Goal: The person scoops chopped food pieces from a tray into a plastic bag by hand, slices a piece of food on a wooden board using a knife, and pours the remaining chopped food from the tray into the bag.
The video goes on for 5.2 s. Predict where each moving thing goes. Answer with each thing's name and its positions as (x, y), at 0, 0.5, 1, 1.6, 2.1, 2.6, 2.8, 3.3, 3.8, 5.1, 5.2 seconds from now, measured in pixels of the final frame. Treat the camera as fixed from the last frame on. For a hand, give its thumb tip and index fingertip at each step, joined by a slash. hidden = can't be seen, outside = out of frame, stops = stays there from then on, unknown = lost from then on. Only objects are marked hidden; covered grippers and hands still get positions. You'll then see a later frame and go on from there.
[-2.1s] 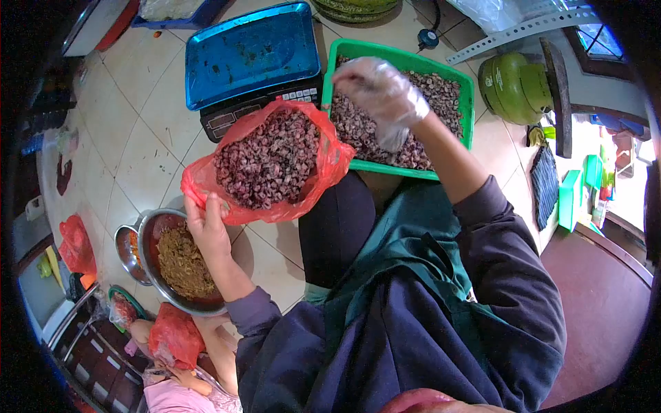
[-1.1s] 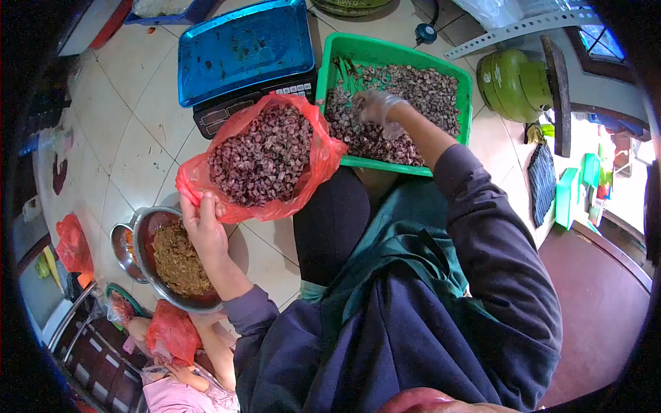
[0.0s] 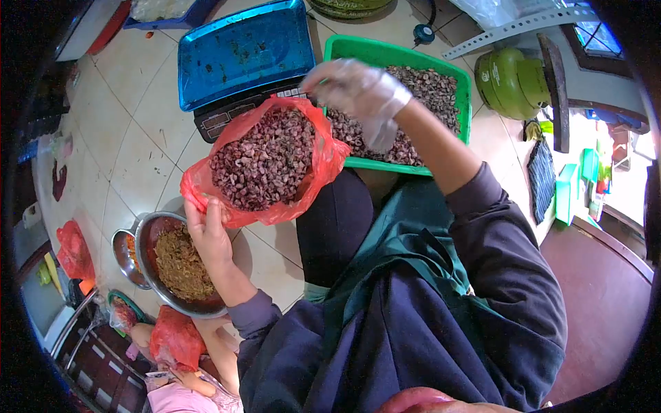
red plastic bag: (264, 162) (269, 153) (267, 157) (263, 169) (248, 187) (250, 184) (260, 177) (252, 190) (233, 194) (246, 184) (251, 178)
handful of chopped food pieces: (315, 117) (331, 114) (340, 112) (376, 78) (231, 168) hidden hidden hidden hidden hidden hidden
left hand: (212, 199)/(201, 181) (217, 191)/(203, 174) (217, 195)/(205, 178) (215, 196)/(205, 180) (199, 199)/(193, 184) (198, 199)/(195, 188) (195, 206)/(194, 192) (161, 218)/(160, 191) (168, 237)/(163, 212) (272, 248)/(237, 233) (256, 245)/(216, 237)
right hand: (317, 99)/(303, 89) (343, 99)/(340, 86) (349, 122)/(339, 108) (369, 95)/(363, 73) (242, 193)/(220, 166) (289, 160)/(269, 152) (313, 137)/(306, 130) (325, 123)/(316, 114) (298, 128)/(293, 121) (421, 154)/(430, 132) (430, 163)/(438, 143)

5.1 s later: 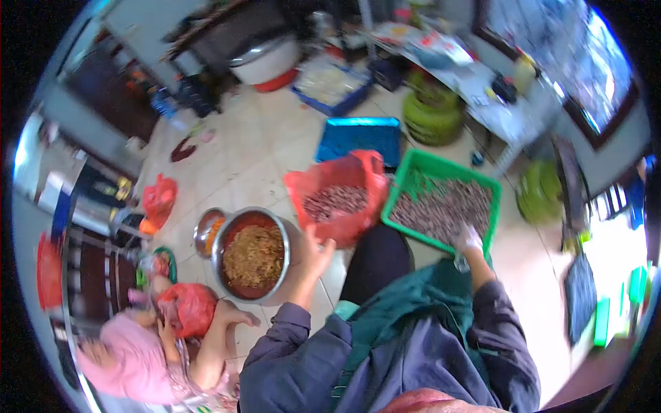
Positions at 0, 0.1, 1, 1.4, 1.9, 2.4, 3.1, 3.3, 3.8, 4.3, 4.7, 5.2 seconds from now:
handful of chopped food pieces: hidden hidden hidden hidden hidden hidden hidden hidden hidden (448, 185) (456, 189) (385, 123)
left hand: (330, 243)/(315, 223) (323, 232)/(302, 221) (309, 186)/(306, 184) (306, 170)/(306, 170) (309, 165)/(308, 167) (316, 170)/(312, 171) (311, 173)/(309, 180) (316, 171)/(313, 177) (323, 174)/(320, 178) (310, 157)/(314, 159) (303, 161)/(307, 163) (301, 171)/(301, 170)
right hand: (452, 235)/(462, 223) (454, 236)/(464, 226) (445, 222)/(451, 203) (446, 222)/(453, 202) (444, 223)/(452, 202) (430, 162)/(431, 159) (449, 185)/(457, 173) (451, 178)/(462, 171) (440, 198)/(446, 186) (448, 190)/(447, 182) (465, 195)/(448, 194) (384, 125)/(377, 130)

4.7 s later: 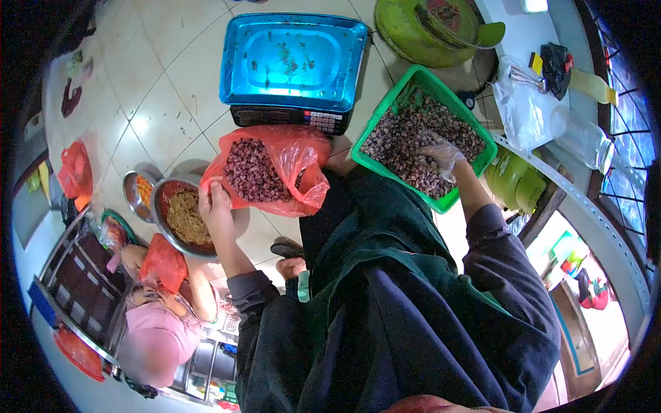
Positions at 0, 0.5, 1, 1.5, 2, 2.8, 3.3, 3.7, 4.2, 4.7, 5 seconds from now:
red plastic bag: (268, 170) (265, 173) (260, 171) (269, 172) (272, 166) (272, 166) (272, 166) (291, 178) (306, 184) (327, 177) (334, 179)
handful of chopped food pieces: (428, 151) (352, 152) (237, 171) hidden hidden hidden hidden hidden hidden (416, 133) (432, 143)
left hand: (214, 181)/(219, 177) (217, 191)/(215, 182) (211, 199)/(210, 190) (201, 188)/(177, 187) (366, 126)/(364, 115) (359, 108)/(356, 107) (335, 142)/(290, 113) (313, 147)/(315, 155) (322, 132)/(325, 140) (381, 134)/(383, 140) (313, 174)/(281, 157)
right hand: (435, 164)/(415, 153) (347, 178)/(332, 145) (239, 194)/(231, 168) (372, 128)/(362, 114) (394, 142)/(418, 126) (395, 152)/(413, 130) (394, 161)/(410, 128) (398, 168)/(411, 130) (399, 170)/(410, 131) (419, 153)/(409, 139) (437, 161)/(425, 143)

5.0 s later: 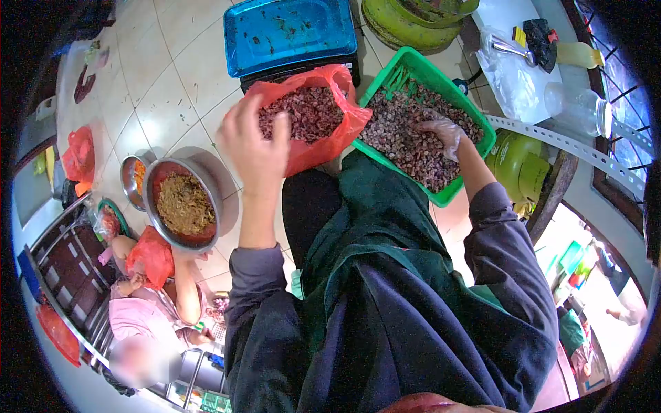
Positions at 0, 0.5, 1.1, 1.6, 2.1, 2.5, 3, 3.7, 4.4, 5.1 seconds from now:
red plastic bag: (306, 119) (291, 123) (293, 117) (303, 112) (304, 116) (296, 116) (285, 133) (302, 116) (300, 114) (289, 118)
handful of chopped food pieces: (424, 124) (382, 103) (273, 129) (358, 128) (402, 132) (432, 112) (280, 102) (361, 114) (392, 121) (361, 77)
left hand: (286, 119)/(253, 94) (234, 128)/(236, 122) (235, 135)/(225, 117) (280, 142)/(248, 123) (374, 138)/(362, 105) (251, 125)/(232, 113) (238, 141)/(231, 117) (236, 146)/(223, 117) stops
right hand: (430, 141)/(416, 123) (376, 110)/(365, 98) (274, 142)/(257, 116) (402, 137)/(416, 115) (401, 142)/(401, 123) (426, 120)/(420, 109) (281, 128)/(269, 105) (418, 105)/(430, 90) (385, 130)/(386, 120) (357, 99)/(348, 84)

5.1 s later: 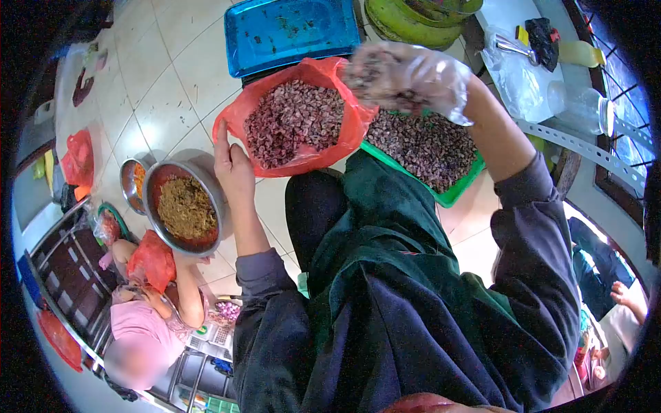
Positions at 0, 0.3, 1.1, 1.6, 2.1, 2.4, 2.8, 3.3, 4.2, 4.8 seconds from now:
red plastic bag: (294, 119) (286, 121) (300, 112) (303, 114) (303, 112) (300, 112) (291, 119) (297, 111) (306, 110) (300, 113)
handful of chopped food pieces: (373, 75) (266, 113) (343, 120) (375, 125) (397, 115) (416, 99) (335, 64) (309, 86) (396, 130) (424, 97)
right hand: (370, 98)/(360, 83) (268, 131)/(256, 116) (413, 70)/(401, 68) (377, 142)/(380, 120) (402, 139)/(388, 123) (412, 119)/(408, 101) (342, 101)/(318, 77) (352, 116)/(329, 90) (392, 142)/(393, 125) (420, 109)/(411, 96)

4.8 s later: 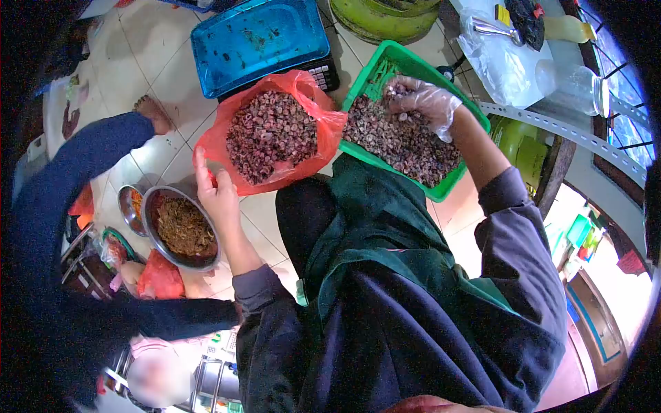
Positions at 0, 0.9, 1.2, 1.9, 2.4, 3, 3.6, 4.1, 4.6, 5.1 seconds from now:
red plastic bag: (271, 133) (257, 130) (258, 125) (267, 145) (278, 150) (270, 158) (275, 152) (278, 141) (274, 152) (272, 158)
handful of chopped food pieces: (398, 97) (260, 129) (288, 129) (345, 132) (377, 136) (384, 136) (250, 165) (328, 143) (381, 133) (359, 142)
left hand: (222, 171)/(199, 147) (213, 175)/(193, 147) (211, 166)/(196, 137) (218, 191)/(195, 168) (227, 197)/(205, 176) (222, 194)/(199, 173) stops
right hand: (393, 111)/(384, 98) (278, 143)/(268, 138) (268, 141)/(262, 132) (380, 122)/(386, 109) (367, 150)/(376, 125) (378, 151)/(361, 139) (253, 191)/(241, 169) (355, 120)/(369, 99) (372, 149)/(369, 133) (355, 169)/(337, 150)

